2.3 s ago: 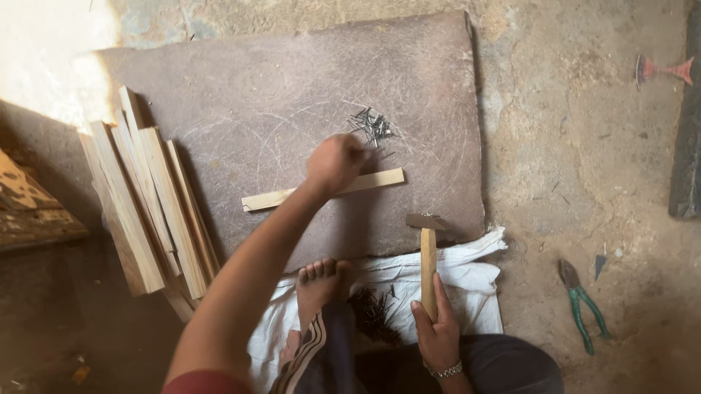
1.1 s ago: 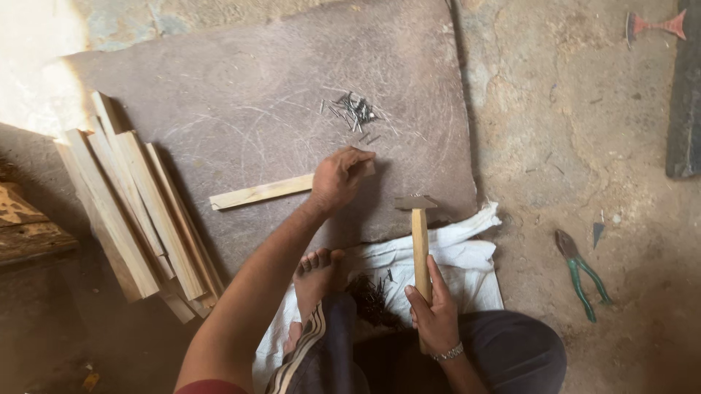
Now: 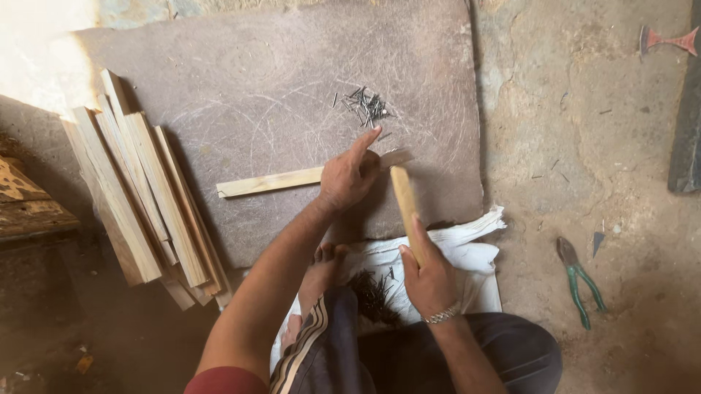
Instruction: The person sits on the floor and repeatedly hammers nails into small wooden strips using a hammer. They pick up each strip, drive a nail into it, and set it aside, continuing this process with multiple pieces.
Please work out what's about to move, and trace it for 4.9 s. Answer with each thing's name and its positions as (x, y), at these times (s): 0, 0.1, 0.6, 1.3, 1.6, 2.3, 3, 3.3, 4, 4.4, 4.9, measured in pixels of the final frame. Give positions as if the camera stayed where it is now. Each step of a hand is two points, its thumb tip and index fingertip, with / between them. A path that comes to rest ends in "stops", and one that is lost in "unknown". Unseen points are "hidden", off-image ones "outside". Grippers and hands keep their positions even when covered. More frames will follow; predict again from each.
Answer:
wooden-handled hammer: (407, 204) (414, 194) (423, 215) (416, 257) (416, 260) (417, 250) (419, 252) (428, 254) (441, 232) (412, 224) (432, 268)
pale wooden strip: (299, 178) (299, 175) (300, 177) (532, 79) outside hidden hidden hidden hidden hidden hidden
pale wooden strip: (166, 200) (166, 200) (166, 200) hidden hidden (127, 221) (325, 154) (325, 183) (304, 182) (304, 182) (310, 194)
left hand: (378, 169)/(376, 127) (377, 169)/(373, 125) (368, 169)/(371, 127) (506, 126)/(487, 126) (575, 154)/(579, 115) (166, 209)/(124, 214) (294, 182)/(295, 176) (320, 194)/(324, 179) (332, 99)/(325, 99) (346, 127)/(341, 128) (381, 171)/(385, 168)
right hand: (404, 248)/(422, 218) (412, 248)/(432, 217) (410, 262)/(433, 237) (411, 290)/(420, 265) (417, 296)/(424, 272) (412, 282)/(421, 250) (415, 282)/(423, 251) (421, 285)/(434, 254) (419, 263)/(448, 236) (399, 261)/(427, 230) (418, 305)/(439, 273)

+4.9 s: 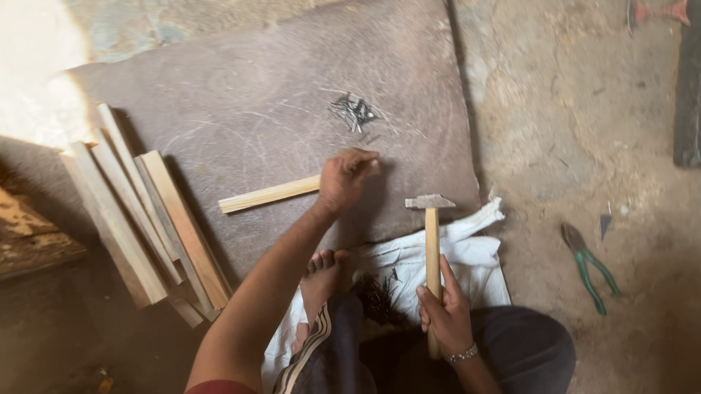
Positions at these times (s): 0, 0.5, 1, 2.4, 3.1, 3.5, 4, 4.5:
wooden-handled hammer: (433, 252) (433, 250) (422, 207) (437, 250) (444, 239) (412, 224) (399, 221) (418, 255)
pale wooden strip: (299, 187) (301, 182) (292, 182) (337, 159) (291, 193) (291, 193) (291, 193) (293, 181)
left hand: (374, 160)/(377, 157) (373, 157)/(377, 155) (374, 167)/(365, 131) (311, 147)/(280, 114) (362, 145)/(356, 146) (346, 154)/(344, 153) (352, 187)/(358, 185) (370, 158)/(378, 151)
right hand: (421, 289)/(441, 256) (420, 285)/(441, 252) (402, 249)/(423, 218) (419, 283)/(446, 253) (421, 270)/(452, 242) (399, 262)/(424, 230) (392, 264)/(413, 229) (406, 294)/(429, 261)

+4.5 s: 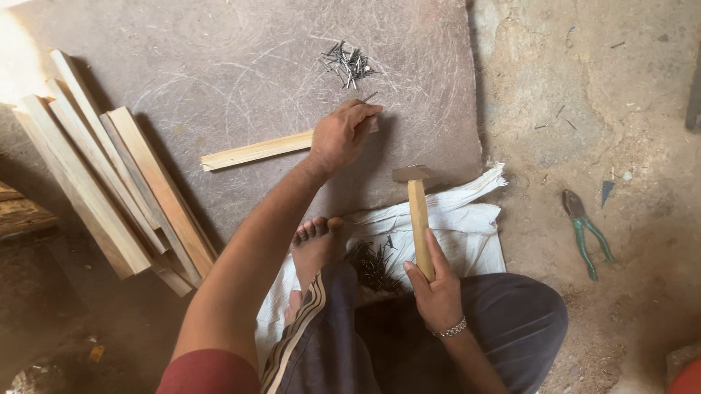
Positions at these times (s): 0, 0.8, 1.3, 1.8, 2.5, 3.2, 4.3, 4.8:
wooden-handled hammer: (419, 223) (434, 166) (458, 166) (422, 237) (412, 217) (417, 211) (430, 208) (432, 215)
pale wooden strip: (289, 143) (264, 140) (262, 145) (280, 151) outside hidden hidden hidden
orange-tinted wooden strip: (164, 192) (164, 192) (164, 192) (164, 192) (164, 192) (135, 195) (316, 142) (317, 150)
left hand: (370, 119)/(379, 110) (369, 123)/(366, 79) (358, 129)/(353, 77) (343, 135)/(341, 104) (693, 8)/outside (157, 186)/(119, 192) (314, 153)/(318, 142) (376, 90)/(370, 82)
right hand: (407, 263)/(431, 229) (414, 224)/(441, 191) (417, 215)/(453, 187) (408, 273)/(427, 239) (408, 254)/(418, 222) (414, 241)/(423, 207) (417, 241)/(440, 209) (416, 247)/(440, 214)

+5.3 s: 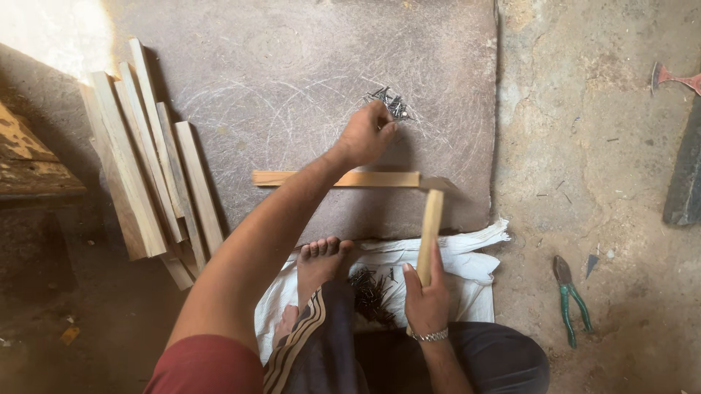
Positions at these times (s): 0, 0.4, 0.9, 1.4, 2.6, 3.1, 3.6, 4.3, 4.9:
wooden-handled hammer: (429, 233) (422, 246) (422, 257) (421, 257) (410, 218) (433, 263) (432, 255) (421, 253) (413, 270)
orange-tinted wooden strip: (335, 178) (335, 178) (307, 172) (307, 172) (305, 169) (334, 175) (323, 169) (317, 165) (317, 165)
left hand: (395, 124)/(390, 122) (379, 164)/(383, 160) (385, 166)/(390, 164) (387, 167)/(391, 165) (369, 169)/(382, 136) (395, 174)/(399, 151) (259, 151)/(227, 133) (386, 137)/(389, 135) (375, 189)/(380, 182)
right hand: (408, 261)/(441, 235) (400, 279)/(430, 248) (403, 291)/(430, 260) (401, 289)/(429, 260) (397, 257)/(416, 231) (414, 288)/(440, 265) (411, 285)/(437, 262) (406, 280)/(429, 255) (393, 304)/(420, 276)

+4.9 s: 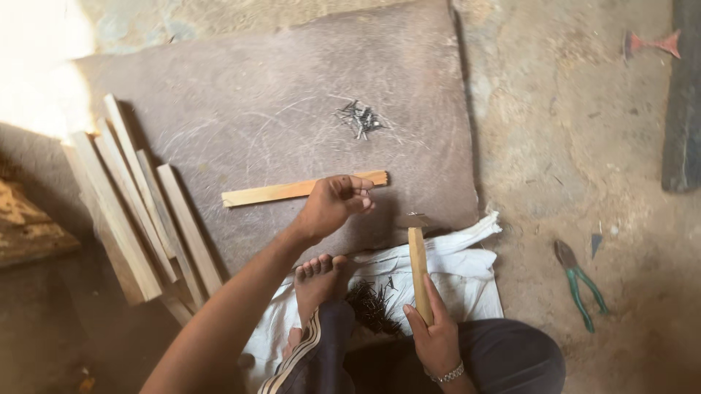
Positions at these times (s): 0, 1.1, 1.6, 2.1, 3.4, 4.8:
wooden-handled hammer: (419, 270) (421, 260) (420, 211) (406, 210) hidden (420, 240)
orange-tinted wooden strip: (306, 188) (307, 182) (305, 182) (306, 184) outside hidden
brown wooden strip: (191, 230) (191, 230) (191, 230) (191, 230) hidden (160, 249)
left hand: (367, 198)/(371, 191) (383, 166)/(387, 165) (382, 173)/(380, 135) (368, 175)/(371, 133) (406, 162)/(405, 142) (198, 249)/(171, 248)
right hand: (406, 307)/(428, 275) (408, 296)/(430, 266) (403, 253)/(425, 224) (404, 253)/(419, 224) unknown

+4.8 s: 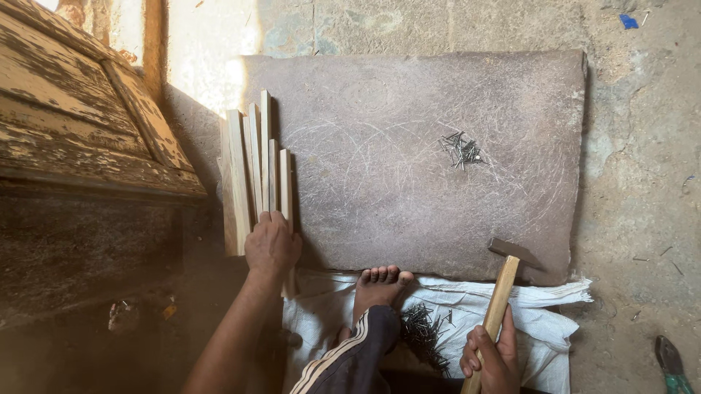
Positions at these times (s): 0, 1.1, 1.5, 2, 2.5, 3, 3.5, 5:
wooden-handled hammer: (496, 303) (512, 311) (512, 305) (505, 284) (500, 274) (500, 275) (500, 287) (517, 261)
brown wooden strip: (287, 219) (414, 191) (414, 191) (414, 191) (414, 191) (414, 191) (414, 191) (419, 196)
left hand: (298, 234)/(279, 226) (453, 144)/(450, 147) (454, 153)/(459, 150) (453, 156)/(454, 152) (453, 158)/(454, 148) (455, 155)/(455, 153) (460, 210)/(464, 208) (475, 216)/(479, 187)
right hand: (481, 329)/(504, 302) (484, 336)/(520, 318) (482, 327)/(524, 314) (473, 307)/(515, 294) (472, 300)/(514, 281) (470, 302)/(511, 282) (471, 315)/(510, 295) (486, 298)/(523, 277)

